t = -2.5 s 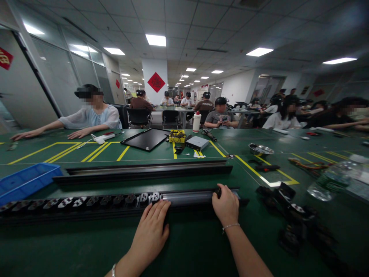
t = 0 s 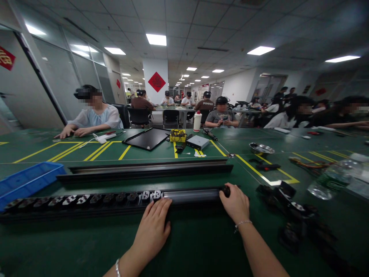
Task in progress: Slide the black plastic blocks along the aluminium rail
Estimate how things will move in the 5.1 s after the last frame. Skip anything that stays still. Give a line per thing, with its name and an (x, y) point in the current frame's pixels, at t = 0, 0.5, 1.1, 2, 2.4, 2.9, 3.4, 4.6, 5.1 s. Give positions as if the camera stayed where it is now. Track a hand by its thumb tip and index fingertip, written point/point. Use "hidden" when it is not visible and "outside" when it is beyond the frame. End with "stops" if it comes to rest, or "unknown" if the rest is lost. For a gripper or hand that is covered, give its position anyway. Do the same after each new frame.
black plastic block: (227, 191) (228, 190) (229, 190) (230, 191) (231, 191) (233, 190) (234, 190) (236, 190) (237, 190)
right hand: (222, 191)/(224, 185) (224, 191)/(226, 185) (225, 191)/(227, 185) (227, 191)/(228, 185) (228, 190)/(229, 184) (230, 190)/(231, 183) (230, 190)/(233, 184) (233, 190)/(236, 184) (234, 190)/(237, 184)

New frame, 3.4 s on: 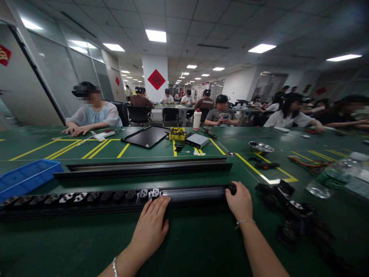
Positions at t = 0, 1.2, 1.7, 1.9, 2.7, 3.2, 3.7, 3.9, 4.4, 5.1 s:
black plastic block: (233, 189) (235, 188) (236, 188) (238, 188) (240, 188) (241, 188) (243, 188) (243, 188) (245, 188) (247, 189)
right hand: (229, 189)/(232, 182) (232, 188)/(235, 182) (233, 188)/(236, 182) (233, 189)/(237, 183) (236, 188)/(239, 183) (236, 188)/(242, 181) (238, 188)/(242, 183) (239, 188)/(243, 183) (241, 188)/(244, 183) (246, 189)/(249, 185)

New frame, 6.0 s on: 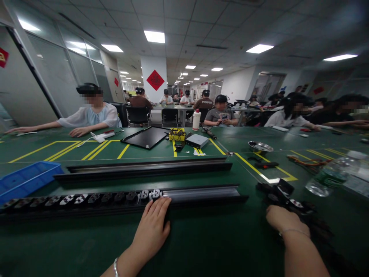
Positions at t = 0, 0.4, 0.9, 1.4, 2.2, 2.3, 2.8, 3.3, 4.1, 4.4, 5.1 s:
black plastic block: (155, 193) (155, 193) (152, 195) (153, 194) (157, 193) (157, 193) (160, 193) (162, 193) (164, 193) stops
left hand: (164, 219)/(172, 199) (162, 215)/(170, 208) (146, 197)/(150, 188) (147, 197)/(149, 191) (146, 197)/(148, 189) (146, 196)/(147, 189) (146, 198)/(148, 189) (146, 198)/(147, 189) (153, 203)/(157, 195) (155, 216)/(160, 198) (158, 214)/(161, 196)
right hand: (272, 215)/(267, 214) (232, 194)/(231, 186) (153, 197)/(152, 191) (153, 197)/(154, 191) (155, 196)/(156, 190) (154, 195)/(157, 190) (158, 195)/(161, 190) (159, 195)/(166, 186) (160, 194)/(170, 183) stops

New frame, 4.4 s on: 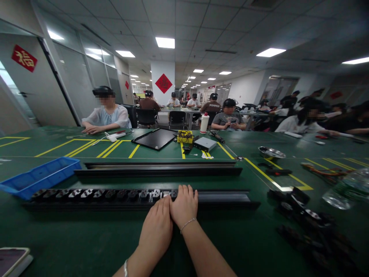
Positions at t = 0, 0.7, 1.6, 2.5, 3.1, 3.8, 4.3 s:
black plastic block: (174, 194) (176, 194) (177, 194) (178, 194) (180, 193) stops
right hand: (171, 195)/(179, 186) (173, 194)/(180, 186) (174, 195)/(181, 188) (176, 195)/(180, 188) (177, 196)/(182, 188) stops

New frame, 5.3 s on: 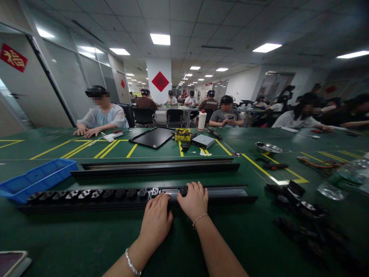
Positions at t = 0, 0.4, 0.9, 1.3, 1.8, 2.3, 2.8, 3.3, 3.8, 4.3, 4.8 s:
right hand: (181, 193)/(186, 186) (182, 193)/(185, 186) (182, 192)/(186, 184) (183, 192)/(189, 183) (184, 192)/(191, 182) stops

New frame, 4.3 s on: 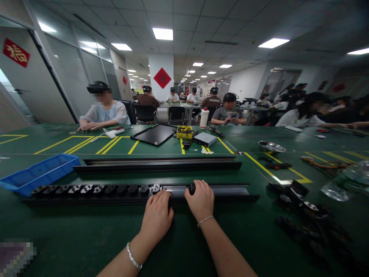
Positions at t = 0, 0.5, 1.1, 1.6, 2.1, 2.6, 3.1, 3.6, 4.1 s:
black plastic block: (192, 188) (192, 188) (193, 188) (194, 188) (196, 188) (198, 188) stops
right hand: (189, 189)/(194, 181) (190, 189)/(194, 181) (190, 189)/(197, 180) (192, 189)/(198, 179) (194, 189)/(199, 179) (195, 189)/(201, 182) stops

